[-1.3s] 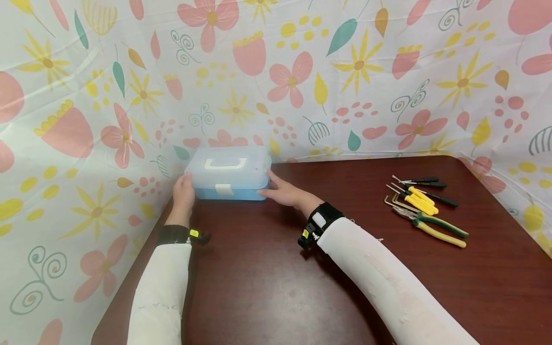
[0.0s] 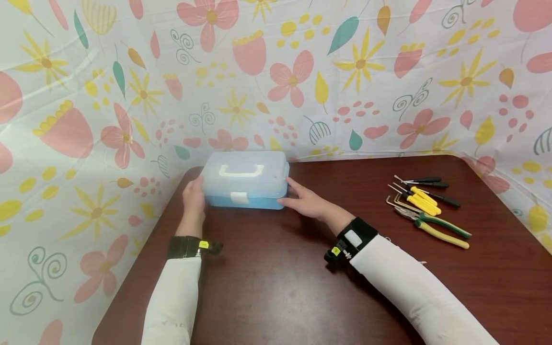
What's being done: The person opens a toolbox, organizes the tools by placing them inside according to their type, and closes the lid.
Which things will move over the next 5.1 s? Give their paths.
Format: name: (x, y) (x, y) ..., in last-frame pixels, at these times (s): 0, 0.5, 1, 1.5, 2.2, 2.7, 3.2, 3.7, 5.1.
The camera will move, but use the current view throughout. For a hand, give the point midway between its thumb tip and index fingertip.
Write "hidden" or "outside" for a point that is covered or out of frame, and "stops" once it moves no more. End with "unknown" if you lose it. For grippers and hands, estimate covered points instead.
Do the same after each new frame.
blue plastic toolbox with clear lid: (246, 180) (261, 183) (275, 186) (287, 192) (304, 200) (306, 202) stops
left hand: (210, 177) (225, 180) (238, 178) (256, 183) (273, 187) (273, 188) (275, 187) (272, 183) (272, 183)
right hand: (289, 187) (307, 191) (322, 192) (338, 190) (357, 187) (358, 193) (360, 194) (364, 195) (315, 233)

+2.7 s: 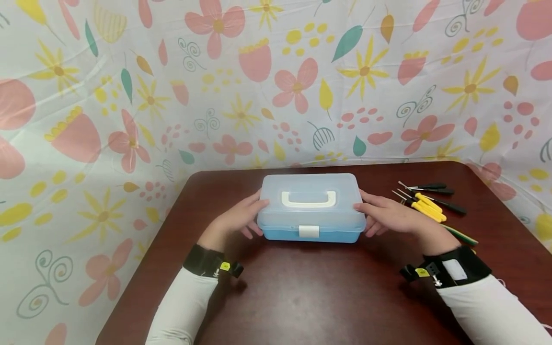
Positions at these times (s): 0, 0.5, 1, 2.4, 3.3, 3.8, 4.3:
right hand: (363, 198) (364, 199) (369, 200) (319, 238) (321, 241) (323, 235) (323, 234)

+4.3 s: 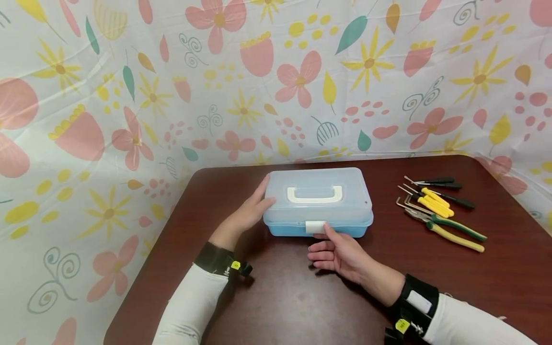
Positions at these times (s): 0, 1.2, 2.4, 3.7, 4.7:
right hand: (327, 230) (328, 230) (329, 231) (329, 241) (336, 257)

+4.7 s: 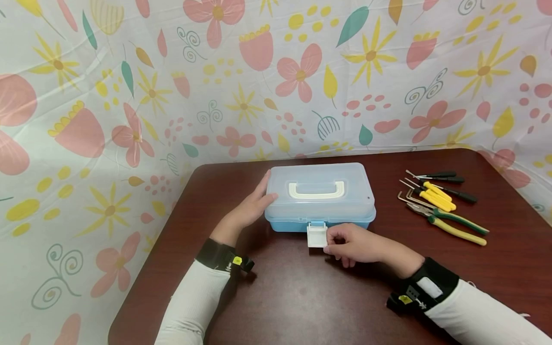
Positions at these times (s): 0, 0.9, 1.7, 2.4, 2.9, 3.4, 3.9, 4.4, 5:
left hand: (281, 180) (281, 181) (280, 182) (287, 201) stops
right hand: (337, 252) (330, 251) (351, 225) (367, 197) (370, 197) (371, 198) (371, 197) (371, 196) (372, 192)

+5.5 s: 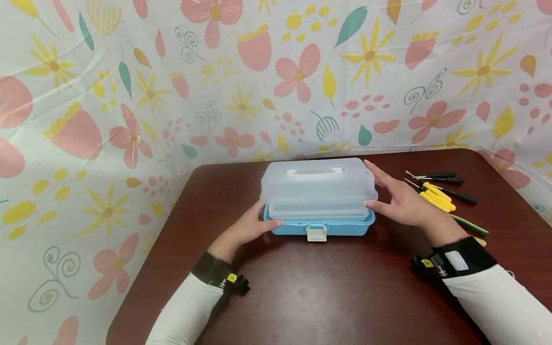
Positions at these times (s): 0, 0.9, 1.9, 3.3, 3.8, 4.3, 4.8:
blue plastic toolbox with clear lid: (319, 199) (322, 205) (326, 211) stops
left hand: (287, 210) (286, 212) (291, 230) (289, 228) (290, 229) (290, 228) (289, 218)
right hand: (375, 183) (385, 163) (380, 167) (373, 180) stops

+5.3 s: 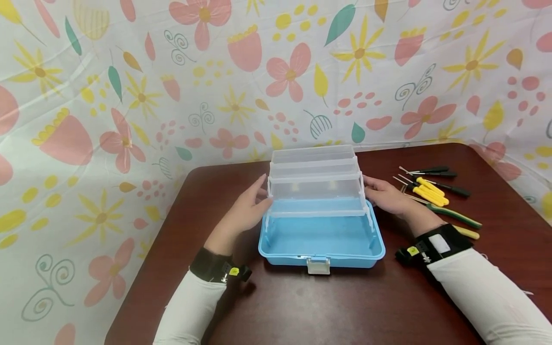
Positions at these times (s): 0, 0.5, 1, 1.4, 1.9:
right hand: (366, 179) (367, 179) (367, 180) (368, 180) (389, 163)

